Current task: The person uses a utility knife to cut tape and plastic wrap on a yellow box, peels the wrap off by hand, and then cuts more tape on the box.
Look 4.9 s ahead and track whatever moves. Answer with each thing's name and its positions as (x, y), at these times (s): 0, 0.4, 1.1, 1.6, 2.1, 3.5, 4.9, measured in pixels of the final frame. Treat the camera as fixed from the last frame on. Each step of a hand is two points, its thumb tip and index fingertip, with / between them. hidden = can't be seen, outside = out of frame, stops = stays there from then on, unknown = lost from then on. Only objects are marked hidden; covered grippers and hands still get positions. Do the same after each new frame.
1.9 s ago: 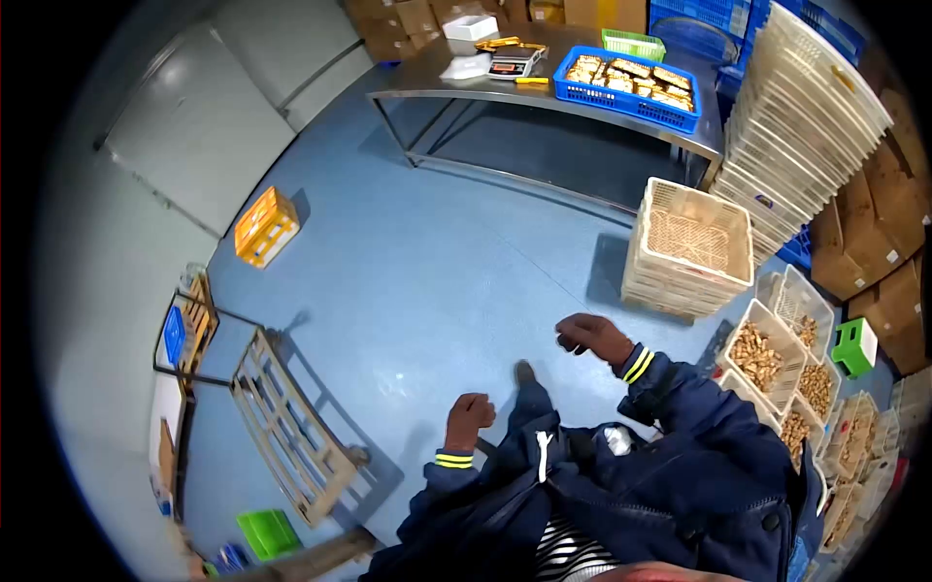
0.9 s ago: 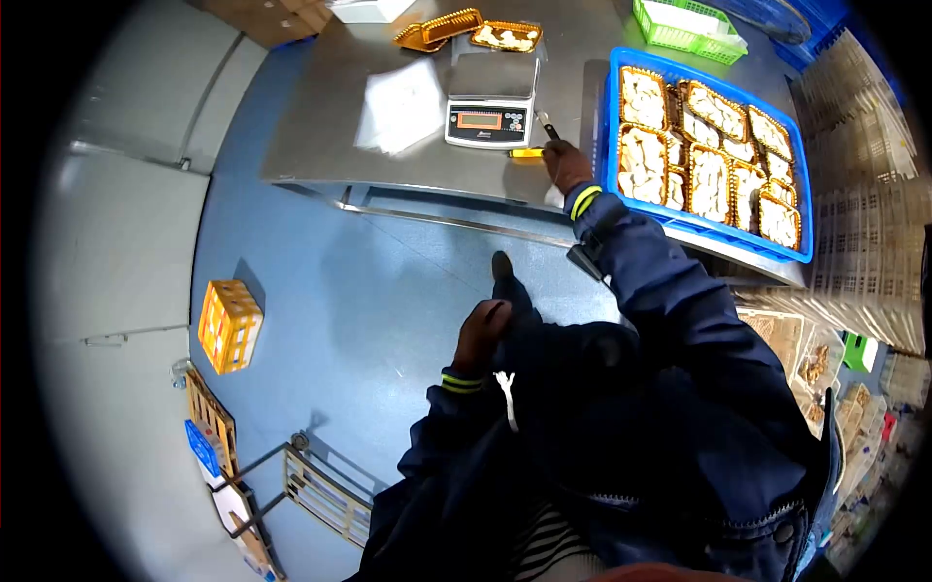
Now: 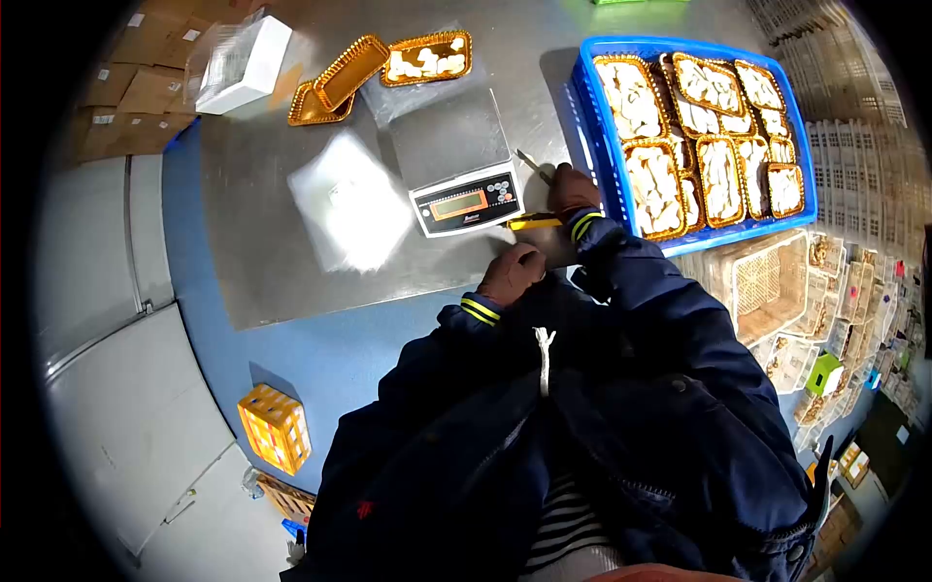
small knife with dark handle: (536, 167) (552, 211) (621, 394) (696, 505) (720, 514) hidden (816, 512)
left hand: (541, 256)/(540, 259) (563, 218)/(563, 206) (595, 361)/(594, 350) (673, 474)/(666, 473) (703, 483)/(694, 479) (787, 506)/(782, 506) (814, 499)/(814, 498)
right hand: (556, 176)/(564, 172) (570, 228)/(567, 214) (614, 385)/(610, 385) (686, 473)/(681, 467) (712, 496)/(708, 492) (786, 510)/(788, 506) (814, 502)/(812, 499)

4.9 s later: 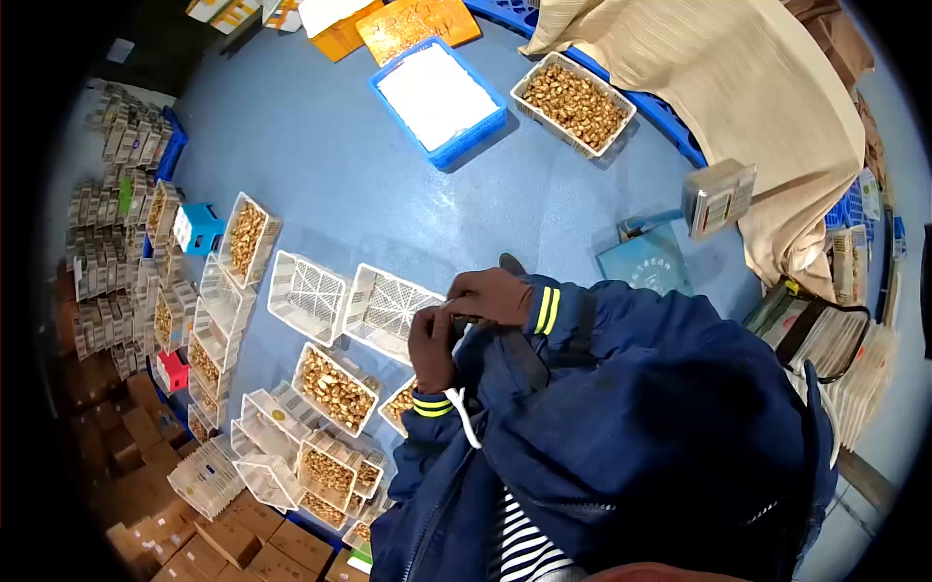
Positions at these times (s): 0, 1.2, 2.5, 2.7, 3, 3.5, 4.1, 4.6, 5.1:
small knife with dark handle: (463, 332) (236, 135) (220, 27) (232, 11) outside outside outside outside hidden
left hand: (442, 309)/(445, 310) (226, 146)/(231, 145) (203, 38)/(207, 39) (213, 28)/(217, 30) (220, 12)/(222, 14) outside (218, 8)/(220, 8) outside outside
right hand: (451, 306)/(451, 296) (244, 123)/(249, 121) (221, 27)/(222, 26) (231, 12)/(234, 13) outside outside outside outside outside

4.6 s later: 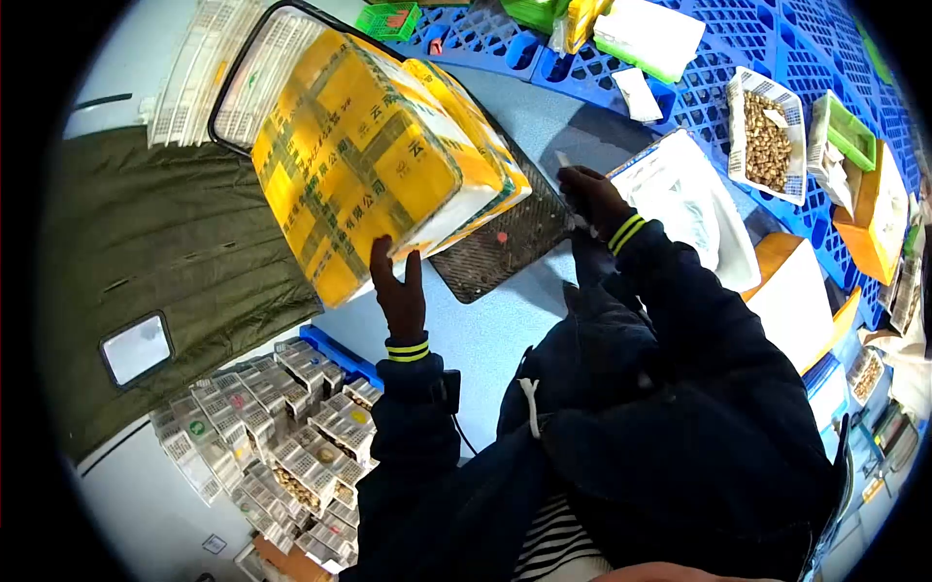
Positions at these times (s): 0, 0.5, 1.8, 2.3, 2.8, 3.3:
small knife with dark handle: (565, 164) hidden (465, 148) hidden hidden hidden
left hand: (413, 252)/(385, 234) (392, 186)/(372, 174) (395, 177)/(371, 175) (393, 180)/(370, 180) (391, 181)/(370, 183) (397, 105)/(393, 76)
right hand: (568, 166)/(561, 170) (471, 134)/(470, 141) (466, 143)/(466, 152) (472, 137)/(487, 143) (470, 118)/(476, 130) (451, 123)/(454, 125)

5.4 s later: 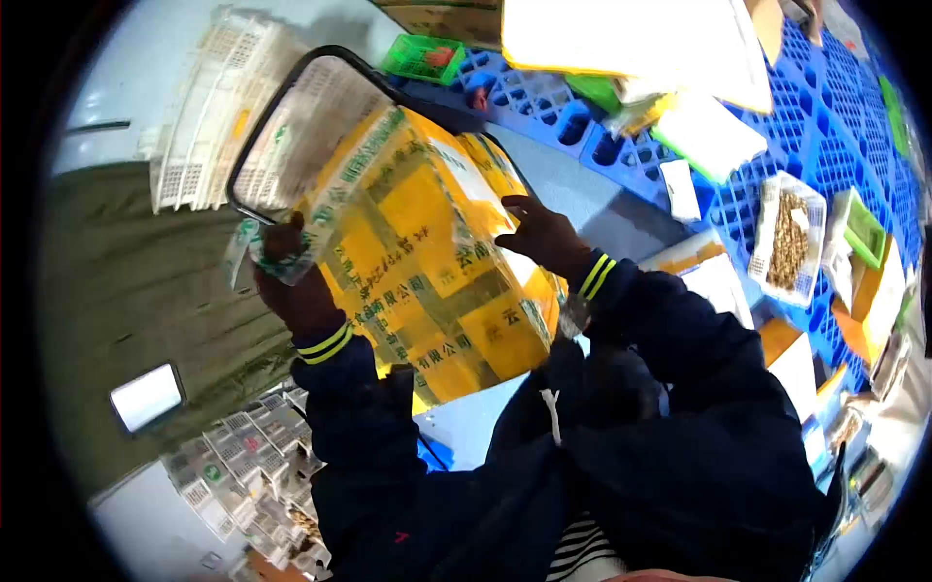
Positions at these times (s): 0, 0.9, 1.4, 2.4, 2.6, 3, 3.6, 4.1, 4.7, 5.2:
small knife with dark handle: hidden hidden (299, 159) (439, 189) (460, 195) (467, 212) (453, 156) (506, 154) (469, 148) hidden
clear tape strip with green print: (299, 240) (373, 69) (338, 151) (411, 56) (410, 61) (436, 145) (435, 135) (433, 42) (184, 159) (182, 294)
left hand: (264, 250)/(273, 231) (390, 400)/(367, 368) (318, 248)/(304, 206) (415, 52)/(428, 69) (419, 61)/(427, 79) (450, 131)/(459, 123) (457, 120)/(463, 122) (428, 54)/(425, 66) (151, 145)/(158, 150) (127, 311)/(135, 314)
right hand: (501, 240)/(504, 199) (363, 79)/(377, 65) (286, 155)/(294, 141) (453, 195)/(463, 186) (459, 209)/(477, 188) (458, 216)/(495, 212) (452, 167)/(466, 179) (503, 156)/(517, 162) (461, 151)/(483, 138) (257, 260)/(256, 237)

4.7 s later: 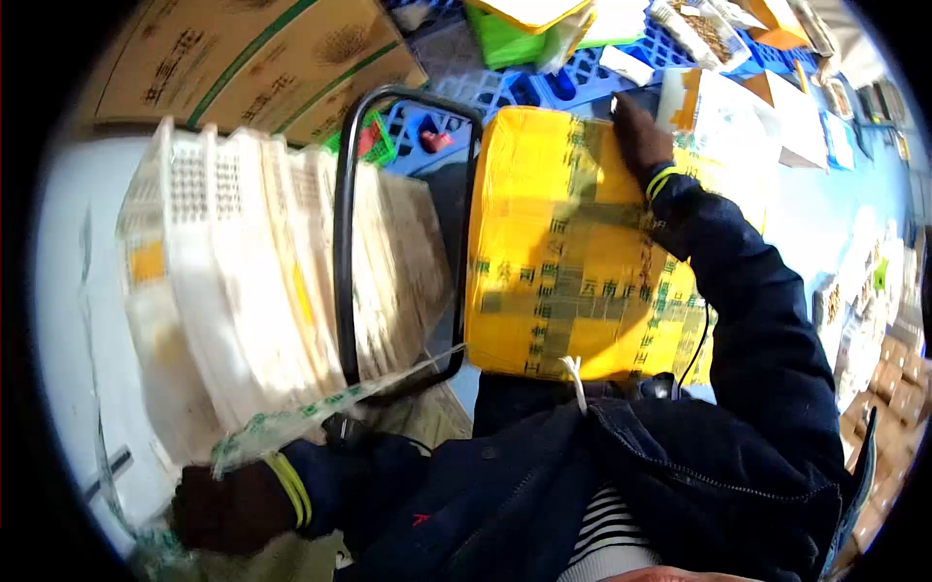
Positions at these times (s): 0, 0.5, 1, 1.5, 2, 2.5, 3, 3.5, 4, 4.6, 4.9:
small knife with dark handle: (615, 108) hidden hidden hidden hidden (867, 282) hidden hidden hidden hidden (776, 144)
clear tape strip with green print: (269, 434) (437, 556) (535, 528) (749, 456) (782, 405) (815, 282) (858, 192) (683, 412) (726, 480) (695, 497) (665, 397)
left hand: (205, 461)/(223, 457) outside (491, 507)/(494, 489) (748, 473)/(745, 465) (762, 437)/(764, 428) (794, 262)/(803, 252) (887, 254)/(881, 238) (676, 452)/(658, 462) (735, 456)/(698, 468) (706, 538)/(678, 541) (688, 400)/(659, 403)
right hand: (614, 113)/(617, 93) (490, 428)/(466, 410) (612, 516)/(598, 513) (772, 468)/(777, 455) (787, 335)/(779, 325) (868, 292)/(862, 286) (835, 114)/(823, 107) (682, 160)/(663, 136) (751, 467)/(740, 463) (781, 319)/(767, 316) (772, 152)/(763, 152)

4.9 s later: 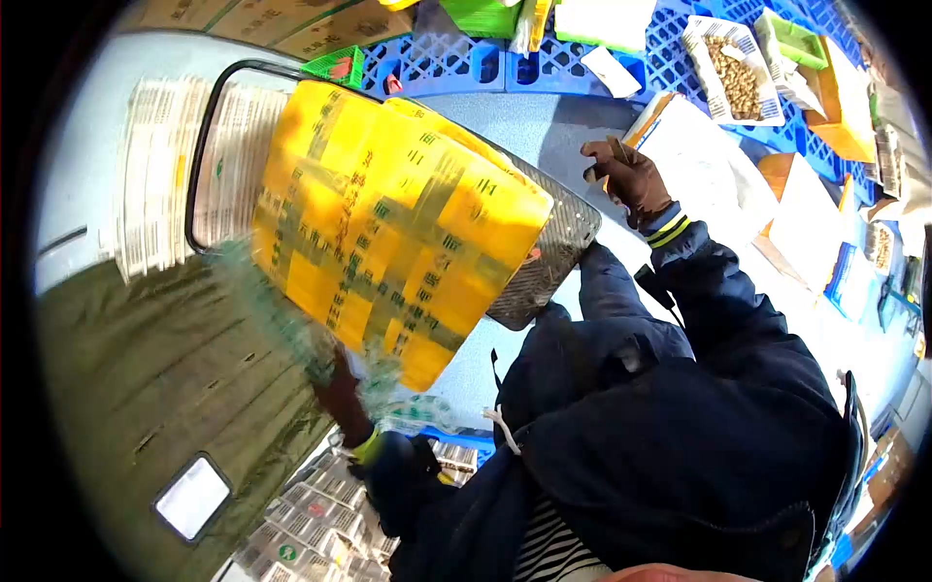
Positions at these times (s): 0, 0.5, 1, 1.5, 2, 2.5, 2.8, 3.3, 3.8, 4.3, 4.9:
small knife with dark handle: (616, 150) (553, 155) (495, 164) hidden hidden hidden hidden hidden hidden (385, 331) (368, 320)
clear tape strip with green print: (313, 342) (343, 273) (342, 284) (352, 278) (350, 337) (443, 428) (385, 443) (402, 497) (331, 403) (329, 371) (308, 369)
left hand: (330, 362)/(315, 347) (373, 289)/(362, 297) (373, 296)/(362, 297) (369, 288)/(372, 302) (391, 347)/(376, 335) (437, 409)/(414, 382) (350, 455)/(353, 440) (362, 503)/(362, 497) (323, 395)/(324, 385) (327, 359)/(335, 360) (302, 350)/(309, 352)
right hand: (599, 156)/(585, 153) (527, 141)/(512, 149) (505, 169)/(490, 163) (499, 196)/(493, 192) (481, 191)/(476, 166) (435, 456)/(425, 447) (412, 445)/(399, 428) (377, 409)/(361, 405) (374, 399)/(379, 389) (381, 340)/(385, 324) (364, 326)/(375, 320)

